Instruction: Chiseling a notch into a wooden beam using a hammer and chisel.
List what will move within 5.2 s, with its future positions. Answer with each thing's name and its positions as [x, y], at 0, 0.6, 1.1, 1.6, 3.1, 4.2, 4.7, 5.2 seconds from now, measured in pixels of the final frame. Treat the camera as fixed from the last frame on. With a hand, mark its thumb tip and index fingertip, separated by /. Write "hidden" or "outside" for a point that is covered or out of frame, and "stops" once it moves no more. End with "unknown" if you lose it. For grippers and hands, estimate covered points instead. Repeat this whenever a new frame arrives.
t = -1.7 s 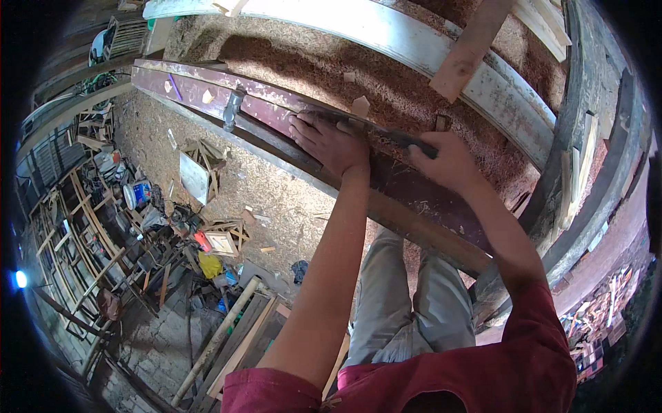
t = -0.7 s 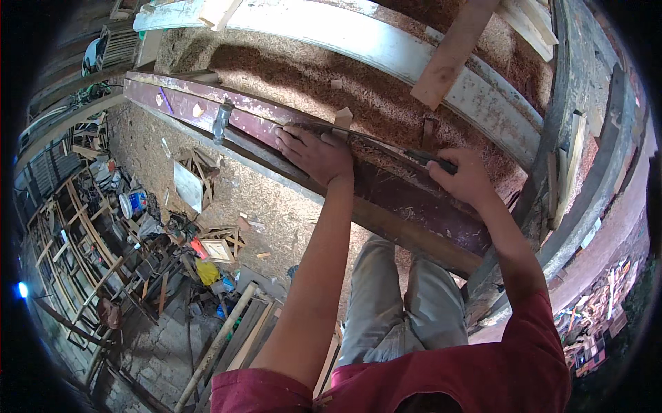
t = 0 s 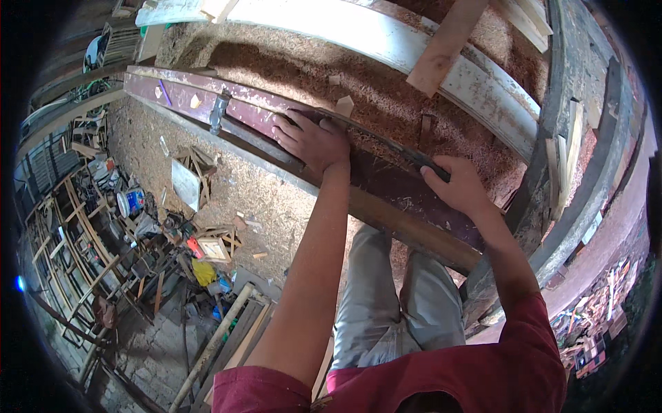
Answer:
hand saw with black handle: [391, 145] [444, 148] [430, 151] [388, 153] [374, 147] [371, 140] [392, 139] [397, 134]
small pointed wood piece: [343, 107] [357, 124] [363, 135] [347, 120] [355, 119] [357, 119] [352, 120] [346, 113]
left hand: [322, 121]/[284, 112] [346, 126]/[324, 120] [361, 146]/[353, 132] [343, 131]/[335, 130] [347, 134]/[341, 136] [349, 134]/[341, 135] [347, 131]/[337, 130] [339, 123]/[327, 119]
right hand: [424, 170]/[431, 171] [472, 199]/[478, 195] [459, 201]/[462, 196] [416, 202]/[424, 196] [405, 181]/[414, 183] [403, 172]/[409, 170] [419, 177]/[427, 172] [425, 174]/[432, 173]

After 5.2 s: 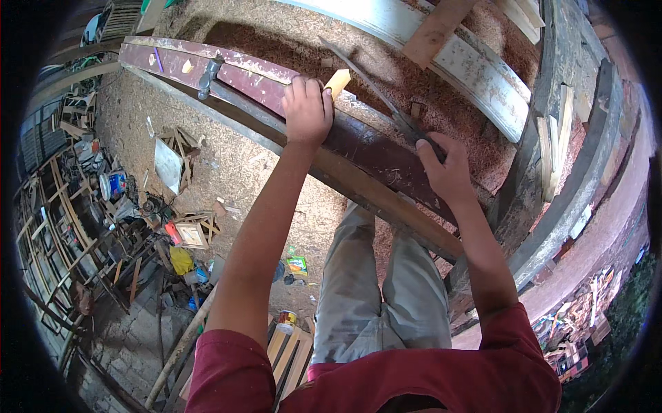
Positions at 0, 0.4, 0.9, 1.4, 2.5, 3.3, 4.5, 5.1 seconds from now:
hand saw with black handle: [388, 102] [379, 107] [373, 100] [375, 110] [368, 102] [362, 104] [352, 90] [349, 91]
small pointed wood piece: [337, 83] [342, 97] [348, 90] [342, 92] [347, 90] stops
left hand: [329, 92]/[318, 88] [314, 92]/[304, 79] [313, 80]/[288, 74] [298, 79]/[272, 81] [312, 86]/[277, 85] [311, 86]/[278, 85] [309, 85]/[273, 83] [302, 82]/[268, 80]
right hand: [416, 142]/[422, 145] [405, 140]/[410, 145] [391, 152]/[400, 144] [398, 170]/[410, 160] [405, 130]/[418, 146] [396, 135]/[412, 152] [384, 112]/[392, 119] [377, 113]/[386, 123]

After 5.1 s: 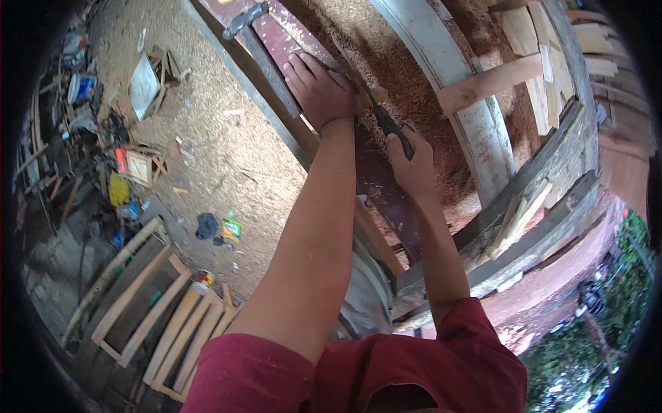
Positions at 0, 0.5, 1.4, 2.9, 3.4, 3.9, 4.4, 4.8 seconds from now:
hand saw with black handle: [373, 102] [374, 108] [373, 108] [376, 114] [383, 131] [375, 120] [380, 137] [384, 154]
right hand: [390, 135]/[391, 145] [387, 144]/[389, 154] [388, 148]/[389, 158] [386, 154]/[390, 168] [391, 170]/[394, 180] [387, 162]/[391, 169] [389, 172]/[393, 178] [392, 183]/[394, 189]

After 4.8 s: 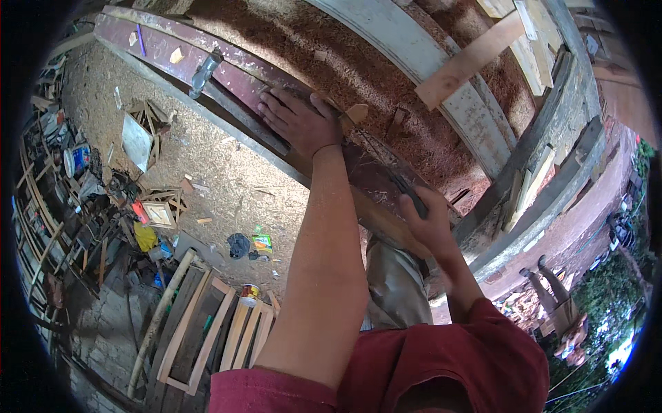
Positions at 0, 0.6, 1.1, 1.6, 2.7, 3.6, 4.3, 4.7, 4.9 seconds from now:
hand saw with black handle: [383, 163] [373, 133] [393, 163] [369, 140] [372, 113] [365, 113] [368, 123] [368, 128] [373, 134]
small pointed wood piece: [353, 117] [358, 117] [361, 115] [357, 114] [351, 99] [349, 100] stops
left hand: [312, 94]/[272, 88] [318, 95]/[278, 88] [319, 96]/[279, 87] [311, 95]/[277, 87] [307, 88]/[265, 83] [307, 89]/[268, 85] [301, 88]/[263, 85] stops
right hand: [396, 191]/[399, 194] [397, 176]/[402, 182] [406, 196]/[412, 200] [377, 177]/[389, 183] [401, 148]/[406, 155] [396, 153]/[402, 162] [393, 153]/[393, 155] [392, 158]/[397, 164] [395, 162]/[398, 166]

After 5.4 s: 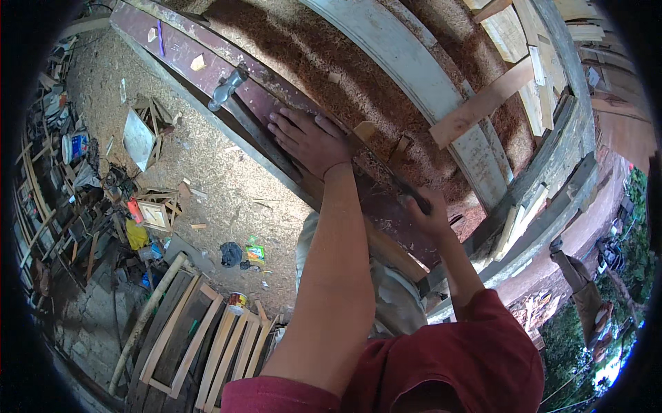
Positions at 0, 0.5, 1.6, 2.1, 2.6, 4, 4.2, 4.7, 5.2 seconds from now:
hand saw with black handle: [385, 168] [376, 156] [395, 154] [378, 164] [376, 147] [371, 155] [383, 172] [364, 152] [375, 169]
right hand: [403, 196]/[407, 201] [400, 190]/[402, 190] [408, 213]/[413, 209] [396, 215]/[402, 208] [408, 191]/[410, 199] [398, 196]/[402, 200] [404, 208]/[407, 211] [387, 196]/[397, 201] [394, 209]/[404, 215]

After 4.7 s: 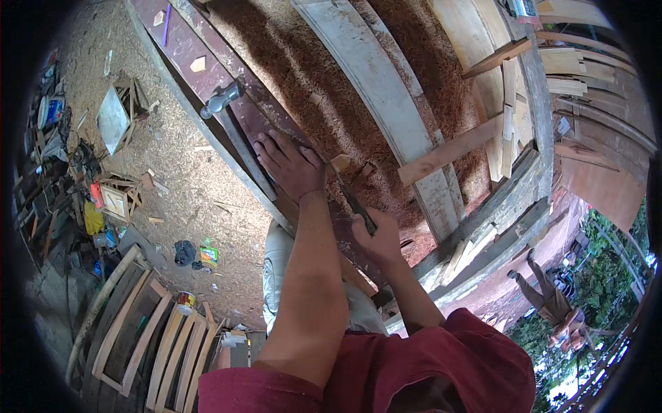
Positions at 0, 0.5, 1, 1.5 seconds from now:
hand saw with black handle: [340, 183] [348, 199] [341, 179] [355, 207]
right hand: [356, 224]/[363, 229] [360, 237]/[368, 242] [352, 223]/[360, 228] [360, 239]/[368, 242]

